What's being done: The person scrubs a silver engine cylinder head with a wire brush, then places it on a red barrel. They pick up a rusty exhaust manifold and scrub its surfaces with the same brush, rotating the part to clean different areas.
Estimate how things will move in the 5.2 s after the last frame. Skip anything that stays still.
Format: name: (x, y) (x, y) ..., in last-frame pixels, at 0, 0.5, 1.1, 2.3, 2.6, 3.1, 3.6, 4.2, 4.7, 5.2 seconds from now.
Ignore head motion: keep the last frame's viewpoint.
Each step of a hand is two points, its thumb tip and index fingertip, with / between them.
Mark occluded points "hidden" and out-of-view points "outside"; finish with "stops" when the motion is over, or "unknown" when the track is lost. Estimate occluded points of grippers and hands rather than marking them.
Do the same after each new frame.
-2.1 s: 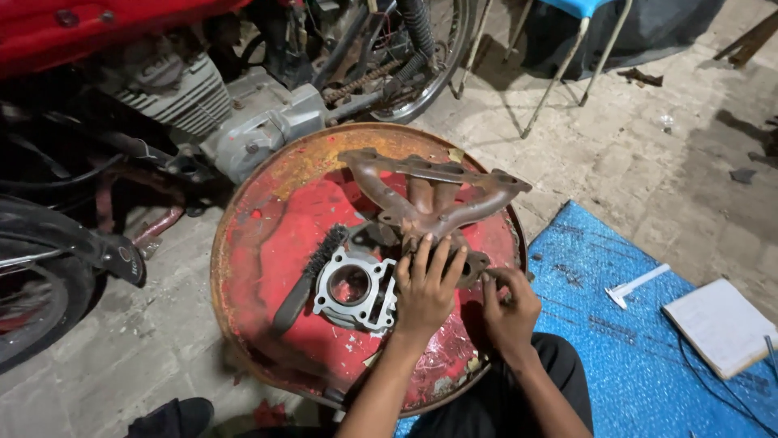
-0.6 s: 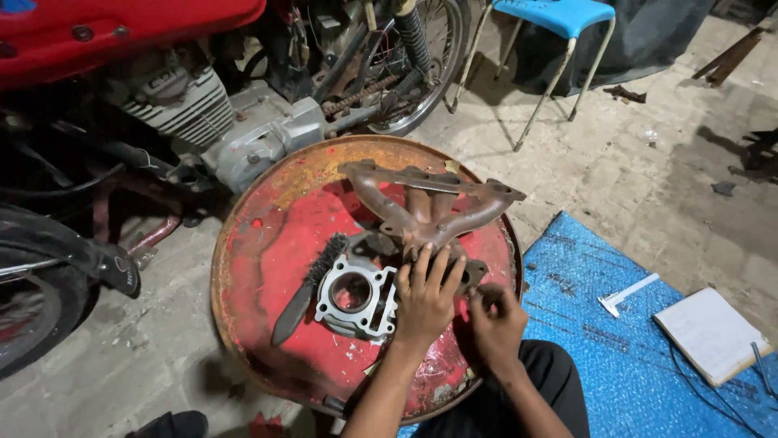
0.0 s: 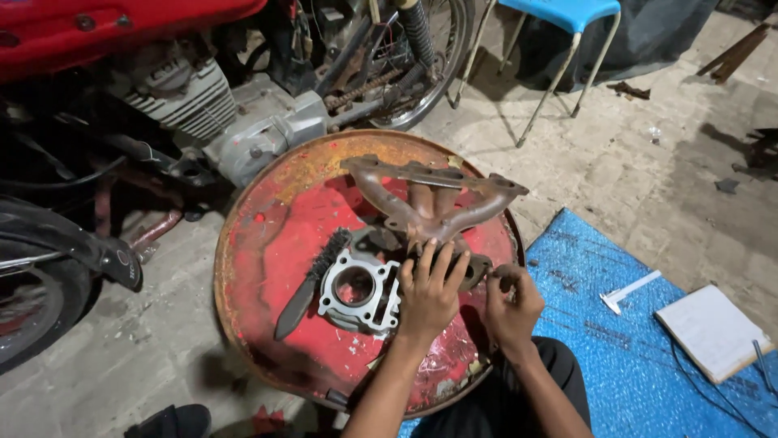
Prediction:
small dark piece of sandpaper: (502, 277) (491, 287) (499, 285) (486, 287) (497, 283) (486, 291) (498, 281) (486, 288) (496, 286) (489, 288)
left hand: (439, 279)/(467, 253) (450, 275)/(466, 251) (439, 282)/(465, 255) (452, 276)/(465, 251) (450, 278)/(465, 251) (455, 280)/(464, 253) (449, 277)/(463, 249) stops
right hand: (493, 269)/(492, 275) (481, 289)/(483, 284) (493, 279)/(493, 281) (475, 290)/(479, 285) (482, 285)/(486, 279) (474, 294)/(478, 291) (484, 281)/(490, 280) (474, 295)/(478, 288) (485, 287)/(486, 284) (478, 290)/(480, 285)

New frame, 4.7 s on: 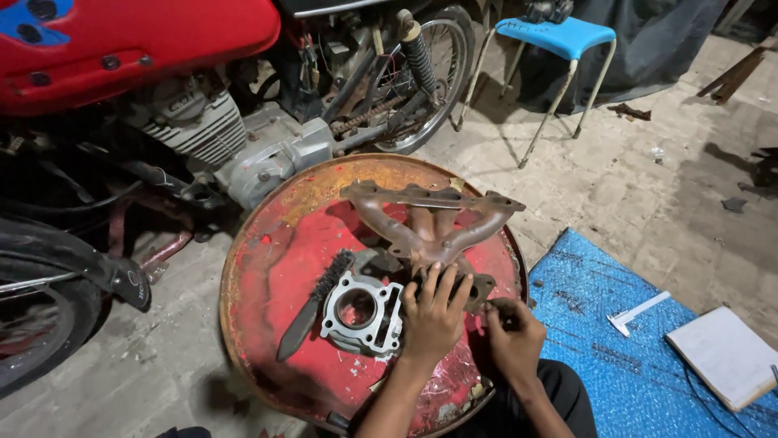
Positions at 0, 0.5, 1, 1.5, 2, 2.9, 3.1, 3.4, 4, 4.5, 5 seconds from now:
small dark piece of sandpaper: (501, 309) (494, 311) (500, 301) (501, 291) (501, 296) (490, 307) (502, 293) (498, 301) (489, 309) (495, 299) (496, 296)
left hand: (456, 302)/(468, 274) (454, 300)/(468, 275) (456, 299)/(468, 274) (458, 300)/(469, 274) (457, 300)/(469, 275) (459, 299)/(467, 275) (456, 298)/(468, 272) (455, 300)/(466, 275) (459, 297)/(468, 274) (457, 298)/(471, 296) (457, 303)/(465, 301)
right hand: (490, 310)/(491, 307) (483, 313)/(485, 308) (485, 304)/(490, 297) (490, 292)/(494, 291) (490, 296)/(492, 294) (477, 311)/(484, 310) (491, 295)/(495, 293) (486, 304)/(491, 300) (476, 313)/(477, 309) (484, 305)/(488, 298) (487, 301)/(490, 297)

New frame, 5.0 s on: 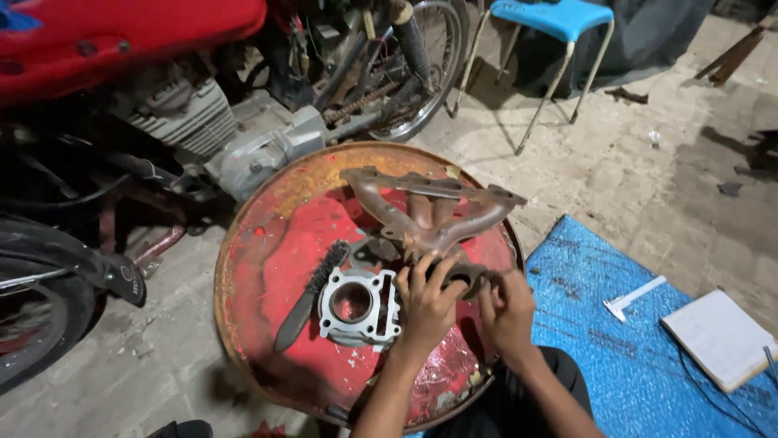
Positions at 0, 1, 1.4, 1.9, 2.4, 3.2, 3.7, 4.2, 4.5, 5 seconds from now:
small dark piece of sandpaper: (492, 280) (504, 285) (496, 289) (501, 288) (509, 282) (507, 286) (497, 298) (492, 298) (495, 297) (484, 303)
right hand: (483, 285)/(487, 281) (494, 289)/(496, 287) (483, 293)/(484, 292) (488, 295)/(493, 286) (491, 286)/(504, 285) (490, 287)/(501, 293) (480, 304)/(488, 306) (477, 306)/(484, 305) (479, 303)/(486, 300) (472, 310)/(480, 311)

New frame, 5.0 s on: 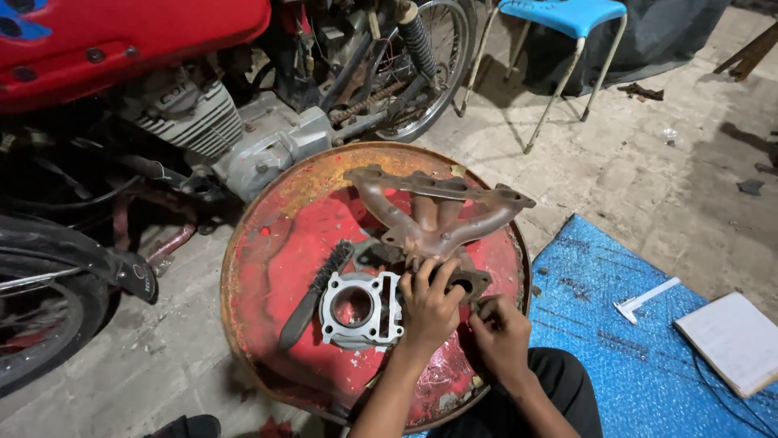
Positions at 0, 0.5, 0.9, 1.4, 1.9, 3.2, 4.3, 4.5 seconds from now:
small dark piece of sandpaper: (485, 309) (489, 303) (496, 299) (504, 290) (507, 294) (494, 304) (487, 309) (483, 310)
right hand: (473, 315)/(481, 317) (477, 312)/(485, 311) (484, 306)/(491, 307) (489, 294)/(494, 293) (493, 296)/(500, 298) (482, 303)/(483, 311) (476, 312)/(479, 314) (474, 313)/(477, 315)

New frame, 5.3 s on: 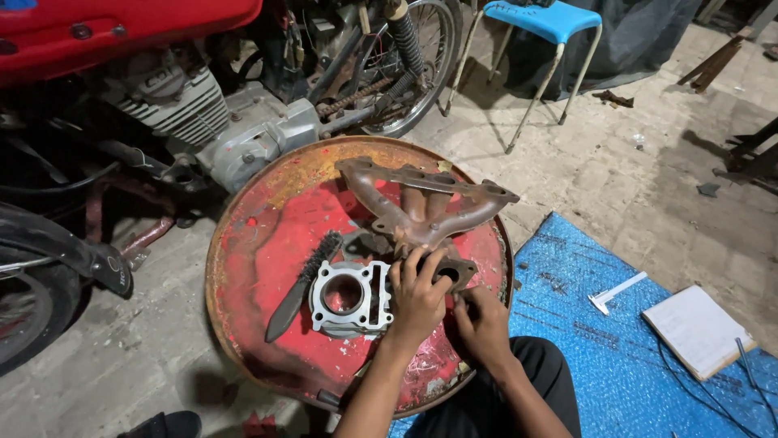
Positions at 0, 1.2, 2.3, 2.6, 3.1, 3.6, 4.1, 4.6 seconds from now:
left hand: (440, 283)/(444, 287) (442, 285)/(447, 285) (444, 286)/(449, 286) (443, 283)/(450, 286) (437, 283)/(446, 288) (444, 286)/(448, 288) (438, 282)/(445, 287) (441, 284)/(446, 260)

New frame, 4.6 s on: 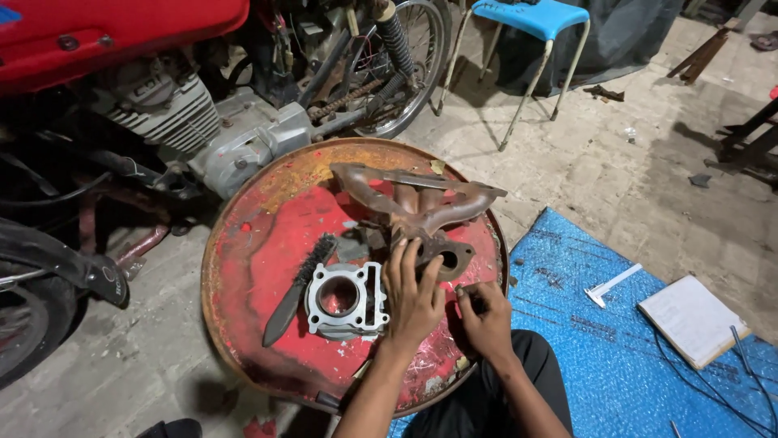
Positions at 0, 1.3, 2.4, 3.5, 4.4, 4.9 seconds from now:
small dark piece of sandpaper: (469, 292) (469, 294) (470, 294) (469, 283) (473, 280) (478, 279)
left hand: (435, 282)/(439, 257) (434, 275)/(423, 263) (444, 285)/(434, 260) (452, 306)/(460, 272) (451, 308)/(465, 268) (449, 299)/(461, 264)
right hand: (460, 295)/(464, 295) (460, 298)/(464, 297) (461, 300)/(463, 296) (458, 288)/(467, 275) stops

